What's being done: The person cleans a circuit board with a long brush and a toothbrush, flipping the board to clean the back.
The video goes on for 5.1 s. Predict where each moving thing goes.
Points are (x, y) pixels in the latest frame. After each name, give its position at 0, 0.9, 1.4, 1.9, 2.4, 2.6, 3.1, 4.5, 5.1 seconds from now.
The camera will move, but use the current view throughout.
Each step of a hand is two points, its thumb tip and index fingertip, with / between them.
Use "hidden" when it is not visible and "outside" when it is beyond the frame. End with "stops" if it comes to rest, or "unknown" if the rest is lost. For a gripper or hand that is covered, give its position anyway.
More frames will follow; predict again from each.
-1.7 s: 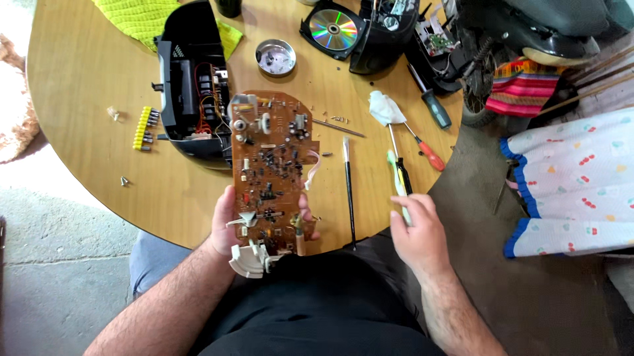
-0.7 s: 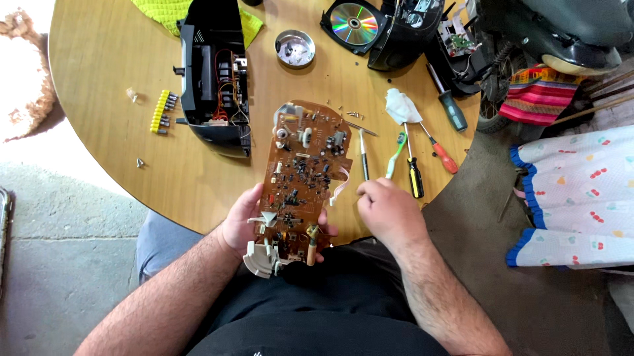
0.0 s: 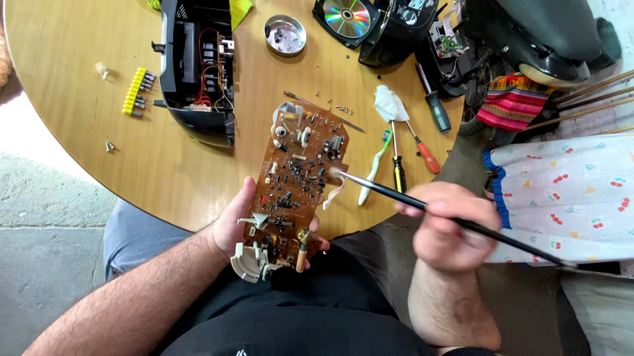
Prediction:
brown circuit board: (294, 183) (293, 187) (295, 185) (297, 185) (299, 186) (300, 185) (304, 184) (301, 182) (301, 167)
long black paintbrush: (441, 214) (411, 222) (388, 230) (381, 233) (367, 249) (360, 238) (349, 249) (360, 244) (468, 243)
left hand: (247, 177)/(320, 198) (248, 178)/(320, 200) (250, 183)/(317, 209) (252, 183)/(317, 210) (252, 179)/(319, 210) (252, 180)/(317, 209) (258, 184)/(321, 216) (255, 180)/(320, 220) (243, 168)/(331, 185)
right hand: (446, 234)/(433, 211) (379, 213)/(371, 207) (366, 229)/(357, 223) (352, 237)/(347, 232) (339, 235)/(332, 225) (330, 239)/(324, 229) (317, 244)/(310, 232) (325, 245)/(321, 239) (488, 269)/(465, 254)

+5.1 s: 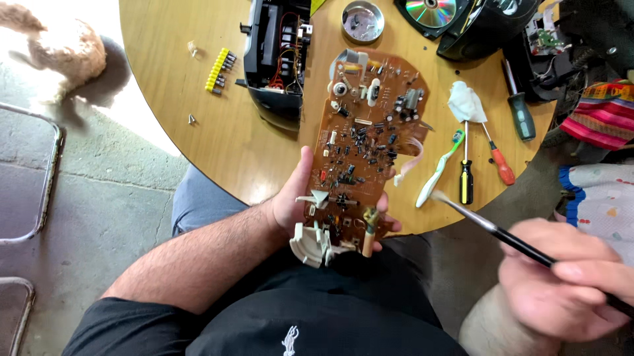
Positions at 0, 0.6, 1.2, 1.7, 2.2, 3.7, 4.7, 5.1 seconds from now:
brown circuit board: (363, 153) (382, 156) (377, 162) (376, 162) (382, 179) (392, 201) (390, 209) (393, 212)
long black paintbrush: (545, 260) (537, 317) (501, 311) (432, 318) (547, 275) outside outside outside
left hand: (306, 149)/(391, 176) (325, 159)/(418, 174) (323, 163)/(405, 182) (323, 167)/(404, 178) (332, 173)/(411, 201) (340, 186)/(415, 251) (344, 198)/(420, 229) (345, 196)/(418, 229)
right hand: (570, 294)/(539, 272) (561, 333)/(558, 309) (442, 291)/(437, 275) (418, 308)/(403, 285) (504, 252)/(506, 240) (619, 259)/(603, 240) (627, 236)/(625, 225) (583, 240)/(571, 224)

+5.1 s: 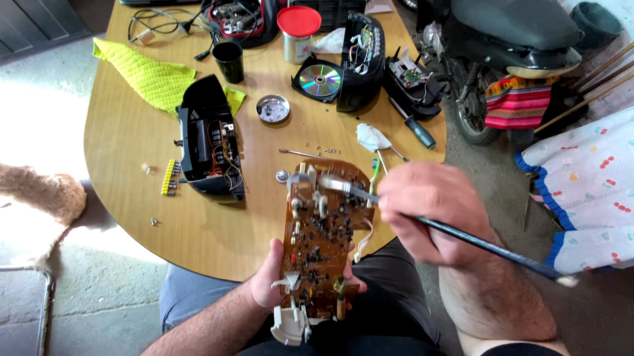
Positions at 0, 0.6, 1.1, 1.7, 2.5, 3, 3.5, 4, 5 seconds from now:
brown circuit board: (321, 242) (317, 232) (312, 227) (316, 227) (323, 227) (317, 227) (321, 227) (324, 224) (308, 219)
long black paintbrush: (444, 227) (424, 243) (410, 262) (405, 275) (397, 285) (383, 299) (368, 305) (370, 303) (419, 272)
left hand: (275, 242)/(350, 249) (274, 235)/(346, 255) (270, 234)/(341, 238) (272, 233)/(344, 248) (275, 231)/(351, 255) (271, 230)/(345, 240) (272, 233)/(344, 244) (277, 229)/(337, 244) (261, 230)/(333, 230)
right hand: (390, 213)/(385, 205) (376, 243)/(373, 235) (365, 249)/(367, 239) (360, 267)/(362, 256) (351, 281)/(349, 269) (338, 286)/(340, 277) (326, 298)/(331, 286) (325, 297)/(329, 286) (372, 284)/(369, 276)

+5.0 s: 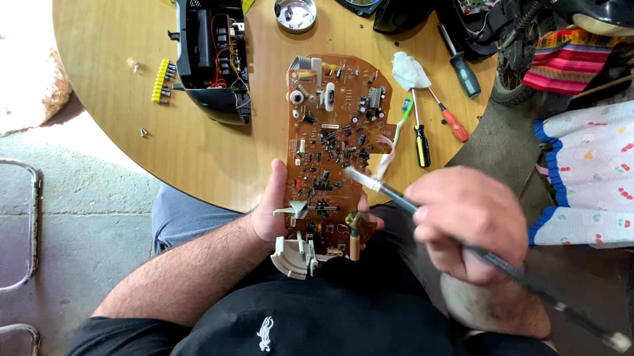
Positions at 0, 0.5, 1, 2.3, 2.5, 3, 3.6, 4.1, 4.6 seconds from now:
brown circuit board: (333, 160) (333, 159) (339, 152) (359, 143) (358, 136) (354, 140) (325, 123) stops
long black paintbrush: (475, 249) (515, 204) (424, 206) (433, 203) (489, 211) (455, 265) (432, 265) (405, 274) (439, 270)
left hand: (276, 165)/(358, 177) (302, 161)/(361, 170) (331, 160)/(337, 188) (328, 242)/(318, 158) (328, 246)/(317, 159) (336, 243)/(320, 159) (329, 228)/(295, 149) stops
right hand: (413, 252)/(405, 241) (463, 231)/(468, 219) (397, 207)/(415, 199) (415, 209)/(418, 199) (497, 249)/(456, 203) (401, 264)/(386, 246) (350, 242)/(359, 229) (359, 252)/(354, 238) (359, 250)/(348, 234)

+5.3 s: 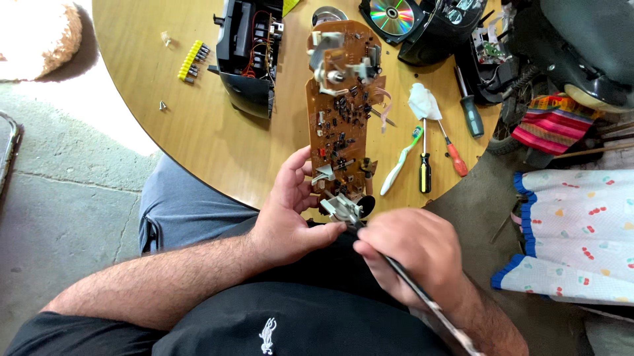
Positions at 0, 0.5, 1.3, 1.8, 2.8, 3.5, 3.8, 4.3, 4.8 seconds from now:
brown circuit board: (342, 123) (348, 118) (353, 131) (361, 138) (371, 142) (374, 149) (378, 154) stops
long black paintbrush: (411, 285) (544, 279) (452, 288) (488, 267) (452, 279) (468, 279) (420, 280) (419, 282) (442, 281)
left hand: (342, 228)/(310, 149) (329, 264)/(305, 156) (336, 238)/(316, 151) (333, 246)/(323, 157) (337, 259)/(331, 166) (337, 260)/(332, 167) (343, 263)/(337, 172) stops
right hand: (372, 253)/(371, 242) (564, 302)/(528, 287) (458, 306)/(447, 288) (475, 267)/(461, 251) (412, 255)/(407, 242) (403, 260)/(391, 247) (372, 255)/(372, 244) (372, 259)/(372, 246) (397, 267)/(388, 249)

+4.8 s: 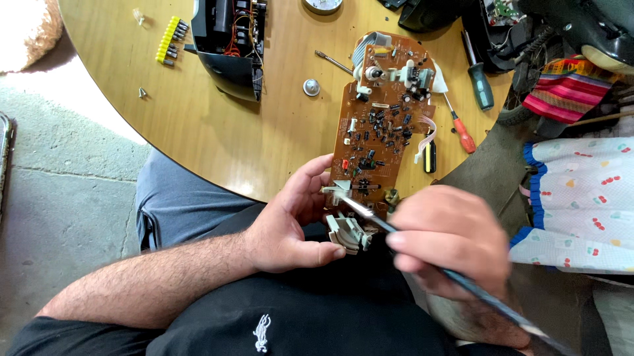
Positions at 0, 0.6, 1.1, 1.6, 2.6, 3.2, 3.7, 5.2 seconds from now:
brown circuit board: (378, 136) (396, 131) (393, 133) (398, 135) (395, 137) (400, 143) (405, 165) (349, 154)
long black paintbrush: (451, 276) (499, 255) (484, 256) (478, 253) (486, 253) (546, 270) (536, 201) (450, 174)
left hand: (341, 252)/(333, 157) (336, 242)/(332, 182) (330, 235)/(326, 183) (331, 239)/(331, 183) (328, 243)/(330, 196) (334, 248)/(325, 187) (320, 217)/(348, 163) (326, 211)/(382, 150)
right hand: (401, 262)/(391, 240) (491, 258)/(483, 238) (467, 267)/(454, 243) (461, 265)/(449, 242) (473, 268)/(461, 245) (524, 246)/(519, 230) (484, 208)/(522, 207) (410, 156)/(406, 149)

